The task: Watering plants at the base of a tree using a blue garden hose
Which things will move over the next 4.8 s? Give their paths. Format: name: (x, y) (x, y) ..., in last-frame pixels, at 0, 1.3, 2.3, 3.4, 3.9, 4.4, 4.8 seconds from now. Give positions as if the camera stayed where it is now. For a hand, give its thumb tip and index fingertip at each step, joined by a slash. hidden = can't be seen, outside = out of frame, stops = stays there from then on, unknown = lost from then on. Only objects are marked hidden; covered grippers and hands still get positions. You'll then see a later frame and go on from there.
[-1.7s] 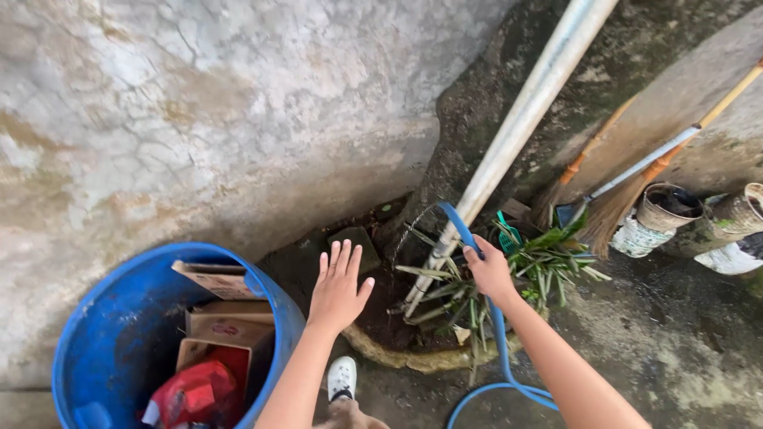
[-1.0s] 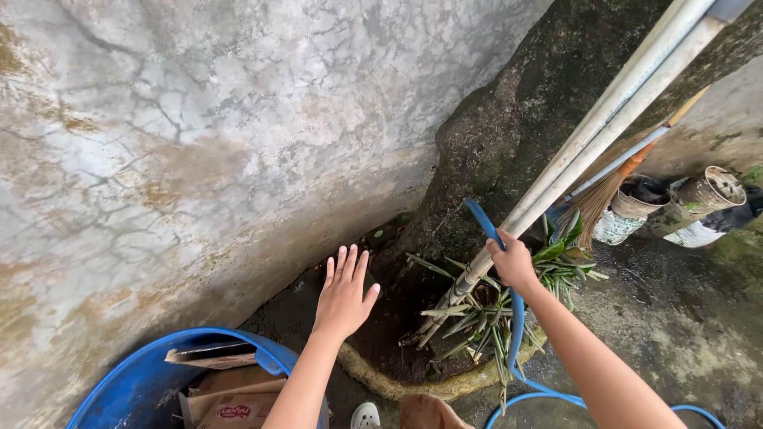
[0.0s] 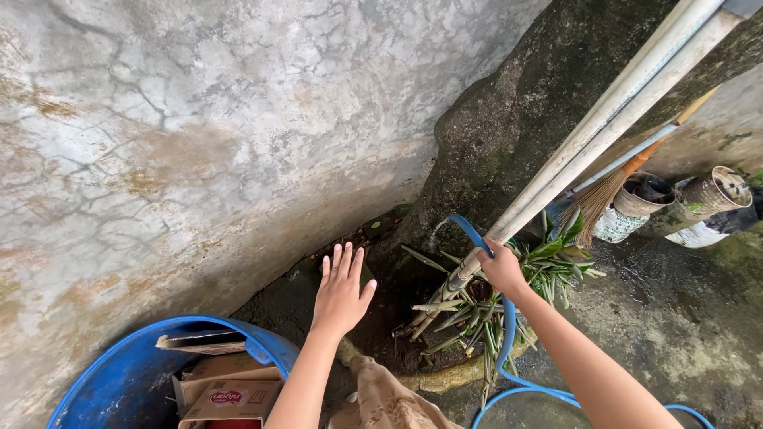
blue garden hose: (510, 317) (516, 296) (533, 275) (557, 230) (554, 201) (534, 194) (531, 191)
right hand: (480, 252)/(485, 244) (493, 225)/(493, 216) (516, 196)/(514, 186) (536, 147)/(531, 137) (526, 115)/(521, 108) (504, 118)/(496, 113) (498, 118)/(495, 113)

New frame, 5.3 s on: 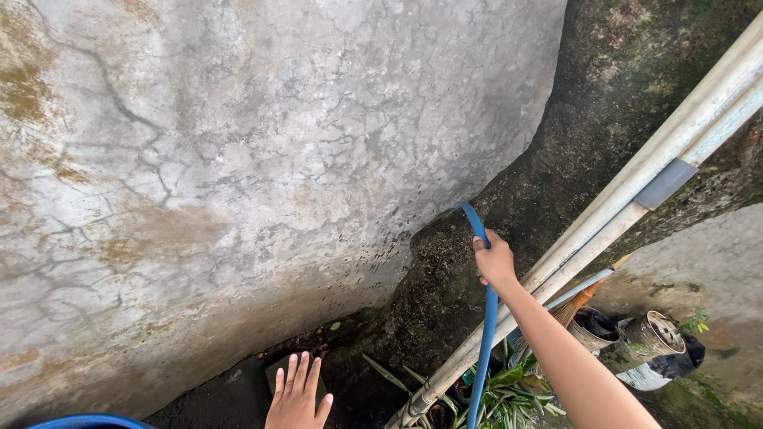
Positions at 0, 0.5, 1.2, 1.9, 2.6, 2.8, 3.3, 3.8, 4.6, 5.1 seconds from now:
blue garden hose: (491, 310) (490, 311) (517, 367) (508, 398) (491, 410) (487, 417) (472, 419) (458, 407) (446, 410) outside
left hand: (333, 394)/(318, 359) (331, 398)/(316, 362) (343, 401)/(331, 363) (345, 408)/(332, 370) (346, 415)/(333, 374) (345, 417)/(334, 377) (335, 425)/(323, 385) outside/(314, 392) outside/(302, 397) outside/(287, 408)
right hand: (478, 239)/(482, 228) (481, 238)/(483, 229) (505, 290)/(510, 280) (502, 318)/(512, 303) (483, 327)/(491, 315) (470, 333)/(474, 318) (447, 337)/(450, 325) (432, 326)/(429, 317) (412, 338)/(406, 323) (414, 369)/(411, 356)

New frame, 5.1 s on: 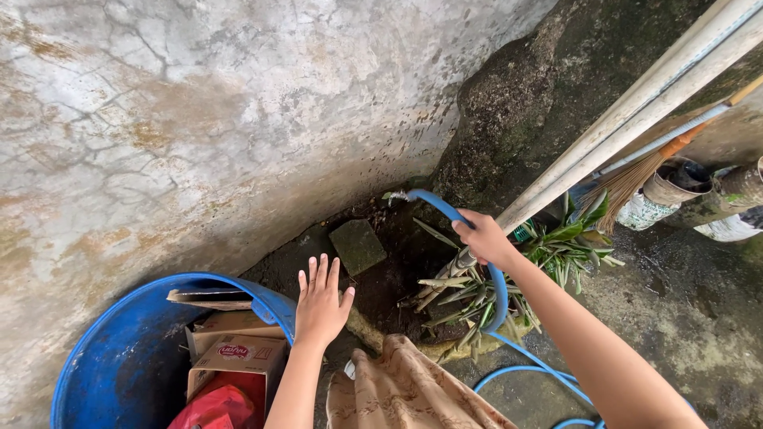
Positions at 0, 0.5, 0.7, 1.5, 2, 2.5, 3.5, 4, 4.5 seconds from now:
blue garden hose: (500, 286) (507, 318) (505, 337) (478, 347) (462, 335) (505, 364) (519, 396) (501, 334) (489, 271)
left hand: (352, 290)/(336, 261) (358, 292)/(344, 261) (360, 293)/(345, 264) (349, 297)/(334, 268) (340, 299)/(325, 271) (345, 298)/(331, 270) (361, 299)/(349, 270) (363, 293)/(351, 264) (348, 288)/(337, 260)
right hand: (457, 225)/(454, 213) (475, 256)/(473, 247) (472, 278)/(471, 266) (449, 285)/(446, 274) (430, 273)/(427, 262) (472, 304)/(472, 293) (489, 332)/(488, 321) (479, 270)/(480, 258) (460, 202)/(456, 189)

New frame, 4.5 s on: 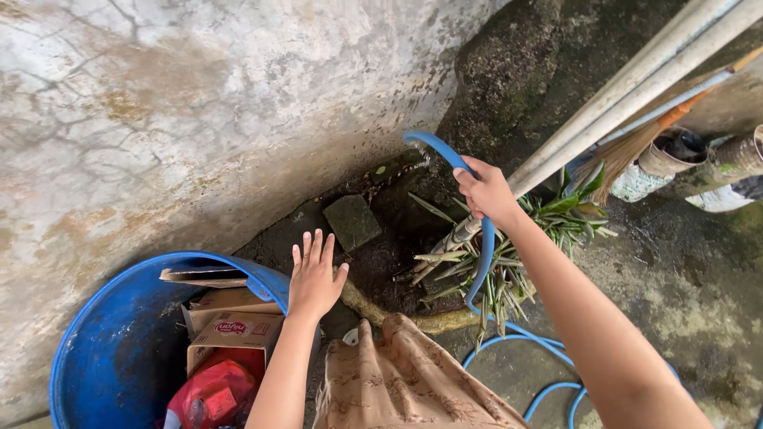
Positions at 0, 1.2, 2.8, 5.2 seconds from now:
blue garden hose: (488, 244) (436, 193) (530, 174) (553, 230)
left hand: (345, 264)/(332, 236) (316, 262)/(300, 236) (337, 256)/(322, 228) (373, 215)/(374, 195)
right hand: (459, 174)/(455, 161) (405, 122)/(407, 111) (524, 83)/(523, 74) (575, 127)/(583, 111)

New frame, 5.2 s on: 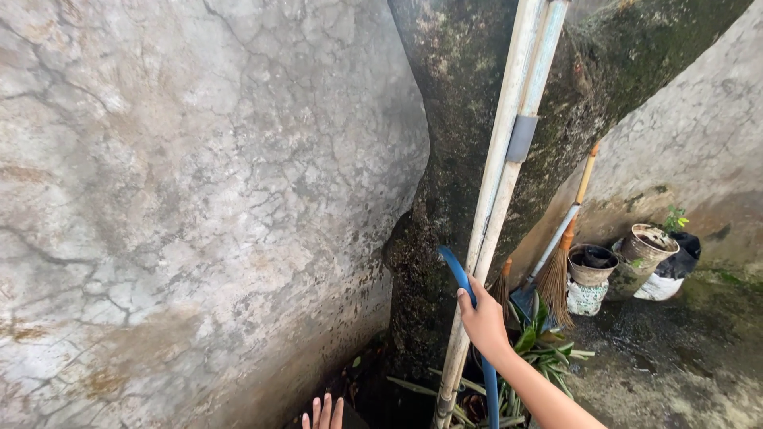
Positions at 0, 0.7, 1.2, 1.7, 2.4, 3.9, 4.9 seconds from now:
blue garden hose: (490, 375) outside outside outside outside outside outside
left hand: (346, 417)/(342, 395) outside/(339, 421) outside outside outside outside outside
right hand: (461, 290)/(465, 276) (454, 349)/(461, 330) (458, 379)/(466, 361) (442, 372)/(445, 356) (456, 406)/(454, 394) outside outside

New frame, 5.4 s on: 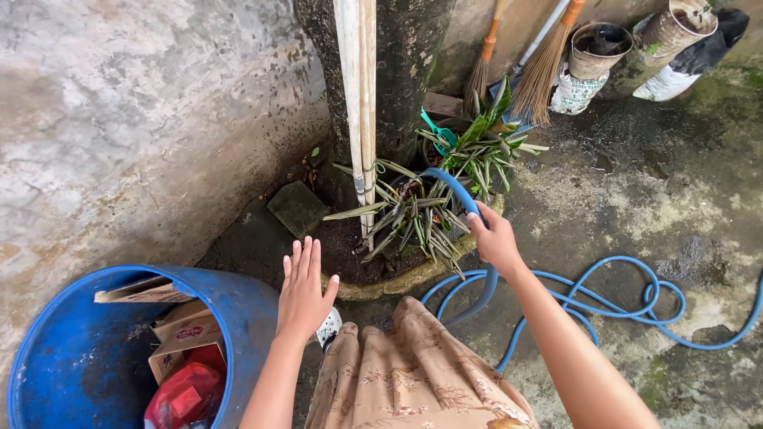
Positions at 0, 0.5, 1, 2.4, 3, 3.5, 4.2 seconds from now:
blue garden hose: (491, 281) (492, 257) (505, 289) (494, 273) (493, 271) (518, 310) (464, 332)
left hand: (336, 278)/(318, 243) (338, 280)/(320, 244) (341, 279)/(323, 244) (339, 271)/(323, 236) (336, 271)/(320, 236) (339, 271)/(323, 236) (317, 284)/(302, 250)
right hand: (472, 217)/(470, 206) (478, 190)/(477, 179) (487, 224)/(485, 212) (476, 209)/(476, 198) (474, 205)/(474, 193) (489, 248)/(488, 237) (427, 275)/(425, 261)

